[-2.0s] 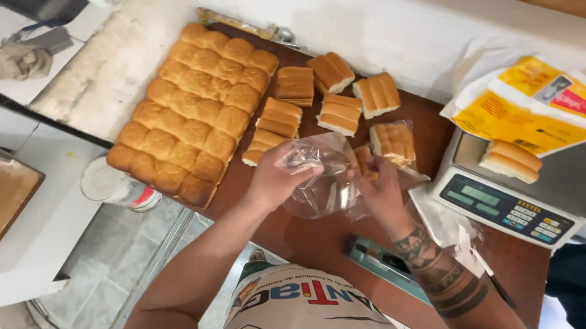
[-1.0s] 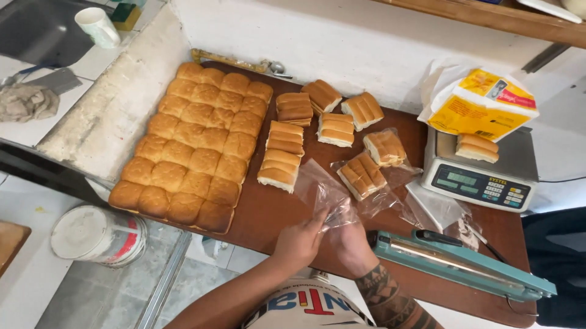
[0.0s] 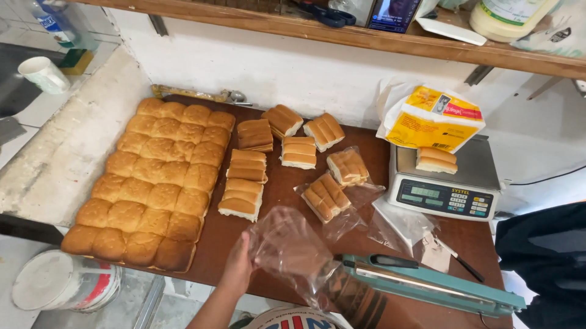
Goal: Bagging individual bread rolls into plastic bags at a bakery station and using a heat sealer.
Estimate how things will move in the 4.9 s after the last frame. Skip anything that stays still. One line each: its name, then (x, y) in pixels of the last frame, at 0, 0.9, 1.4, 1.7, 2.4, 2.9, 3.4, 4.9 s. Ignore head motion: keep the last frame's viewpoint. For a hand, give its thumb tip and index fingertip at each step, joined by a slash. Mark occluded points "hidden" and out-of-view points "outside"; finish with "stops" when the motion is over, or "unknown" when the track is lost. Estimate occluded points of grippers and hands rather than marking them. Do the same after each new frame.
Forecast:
clear plastic bag: (291, 251) (283, 241) (258, 226) (258, 226) (258, 226) (258, 226) (258, 226) (293, 249)
portion of bread rolls: (241, 199) (241, 199) (241, 199) (244, 199) (257, 214) (280, 237) (300, 278) outside
left hand: (251, 236)/(262, 231) (262, 231)/(262, 235) (236, 221)/(231, 234) (236, 194)/(226, 192) (233, 226)/(228, 200) (263, 245)/(264, 200) (288, 279)/(294, 246) (302, 285)/(300, 283)
right hand: (258, 256)/(262, 225) (323, 271)/(335, 248) (321, 307)/(323, 313) (263, 216)/(272, 217) (266, 219)/(276, 205) (293, 246)/(280, 237) (317, 287)/(302, 271) outside/(337, 327)

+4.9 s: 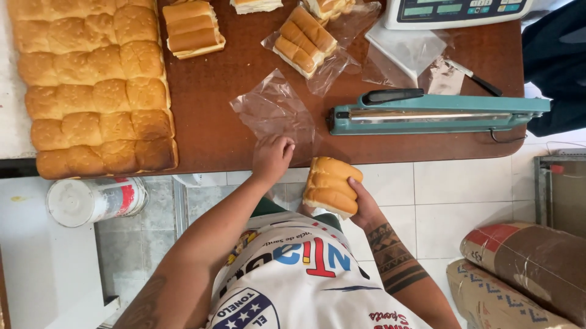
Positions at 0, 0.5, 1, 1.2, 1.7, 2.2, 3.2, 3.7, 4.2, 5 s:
clear plastic bag: (275, 113) (268, 109) (258, 107) (257, 110) (255, 113) (252, 110) (232, 111) (241, 113) (230, 91) (236, 84)
portion of bread rolls: (332, 186) (308, 170) (307, 156) (305, 154) (305, 151) (304, 147) (298, 144) (292, 146) (283, 143) (285, 135)
left hand: (293, 147)/(291, 146) (291, 146)/(289, 143) (281, 146)/(281, 141) (274, 149)/(273, 144) (273, 154)/(271, 151) (272, 146)/(271, 146) (284, 128)/(291, 104) (275, 138)/(291, 124) (274, 136)/(300, 110) (257, 104)/(262, 124)
right hand: (348, 176)/(337, 176) (315, 155)/(315, 158) (316, 142)/(318, 145) (314, 139)/(320, 143) (313, 134)/(315, 143) (312, 133)/(318, 142) (302, 136)/(317, 139) (296, 143)/(318, 133) (287, 135)/(304, 136) (286, 130)/(294, 132)

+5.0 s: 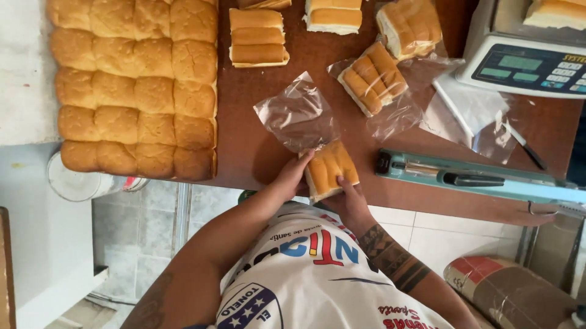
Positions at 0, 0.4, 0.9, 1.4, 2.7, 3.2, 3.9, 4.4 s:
clear plastic bag: (296, 115) (320, 138) (325, 149) (326, 147) (301, 133) (293, 137) (305, 147) (314, 147)
portion of bread rolls: (331, 170) (328, 194) (333, 188) (338, 185) (332, 170) (333, 163) (328, 167) (331, 170)
left hand: (319, 146)/(310, 155) (319, 172)/(316, 174) (327, 174)/(323, 176) (331, 167)/(316, 177) (314, 167)/(312, 166) (322, 159)/(319, 157) (311, 160)/(310, 158) (308, 172)/(306, 168)
right hand: (339, 173)/(341, 171) (344, 163)/(341, 166) (339, 192)/(344, 193) (345, 187)/(341, 180) (339, 202)/(333, 158) (341, 185)/(337, 143) (335, 180)/(324, 151) (353, 176)/(352, 166)

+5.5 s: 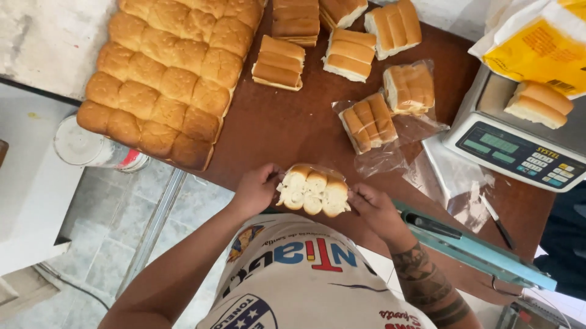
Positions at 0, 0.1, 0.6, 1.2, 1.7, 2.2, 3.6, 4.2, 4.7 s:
clear plastic bag: (314, 178) (315, 178) (314, 192) (315, 182) (316, 181) (408, 124) (448, 72) stops
portion of bread rolls: (313, 190) (315, 183) (311, 192) (315, 182) (315, 180) (407, 125) (450, 70) stops
clear plastic bag: (449, 185) (449, 185) (449, 185) (449, 185) (449, 185) (449, 185) (448, 180) (423, 171) (356, 194)
left hand: (285, 174)/(284, 172) (286, 175)/(286, 174) (283, 179)/(285, 179) (304, 179)/(287, 167) (286, 179)/(281, 179) (299, 163)/(310, 141) (272, 199)/(277, 193) (363, 186)/(376, 132) (314, 168)/(326, 162)
right hand: (346, 192)/(346, 200) (347, 191)/(347, 199) (351, 196)/(345, 202) (345, 190)/(346, 189) (353, 193)/(354, 194) (467, 103)/(452, 100) (454, 208)/(456, 205) (456, 190)/(451, 191) (379, 193)/(375, 190)

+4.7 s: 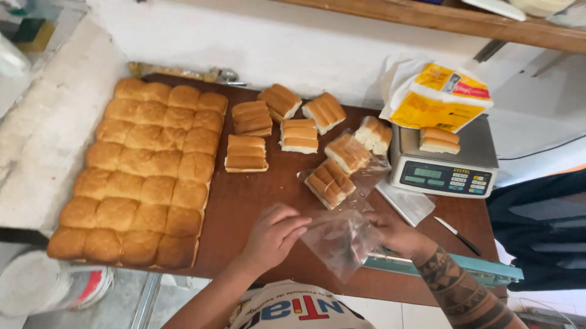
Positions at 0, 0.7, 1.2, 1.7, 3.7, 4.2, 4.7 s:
clear plastic bag: (341, 239) (288, 244) (277, 238) (288, 223) (323, 206) (287, 202) (276, 202)
left hand: (302, 226)/(310, 218) (240, 218)/(244, 223) (233, 224)/(239, 225) (248, 224)/(247, 232) (318, 255)/(310, 264) (279, 242)/(270, 225) (252, 233)/(247, 233)
right hand: (358, 232)/(354, 231) (327, 253)/(327, 252) (315, 249)/(321, 261) (334, 228)/(338, 230) (317, 187)/(308, 189) (260, 182)/(261, 187) (259, 206)/(275, 185)

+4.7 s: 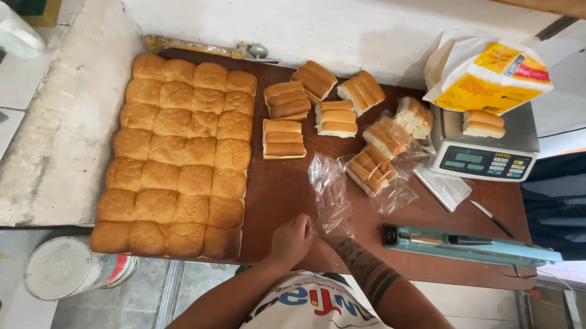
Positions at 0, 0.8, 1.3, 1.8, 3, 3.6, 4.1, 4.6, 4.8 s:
clear plastic bag: (330, 194) (320, 203) (317, 216) (317, 216) (317, 216) (325, 206) (319, 205) stops
portion of bread rolls: (284, 139) (284, 139) (286, 142) (306, 166) (360, 302) (328, 310) (309, 292) (306, 296) (299, 295)
left hand: (311, 228)/(307, 228) (304, 221)/(289, 194) (277, 136)/(265, 137) (263, 164)/(267, 165) (358, 317)/(340, 284) (300, 236)/(300, 232) (301, 232)/(291, 227) (300, 240)/(296, 237) (302, 244)/(301, 239)
right hand: (314, 200)/(327, 177) (320, 200)/(317, 196) (291, 135)/(303, 145) (311, 156)/(310, 150) (386, 316)/(366, 297) (348, 317)/(337, 305) (328, 296)/(319, 288) (324, 301)/(318, 289) (318, 296)/(314, 284)

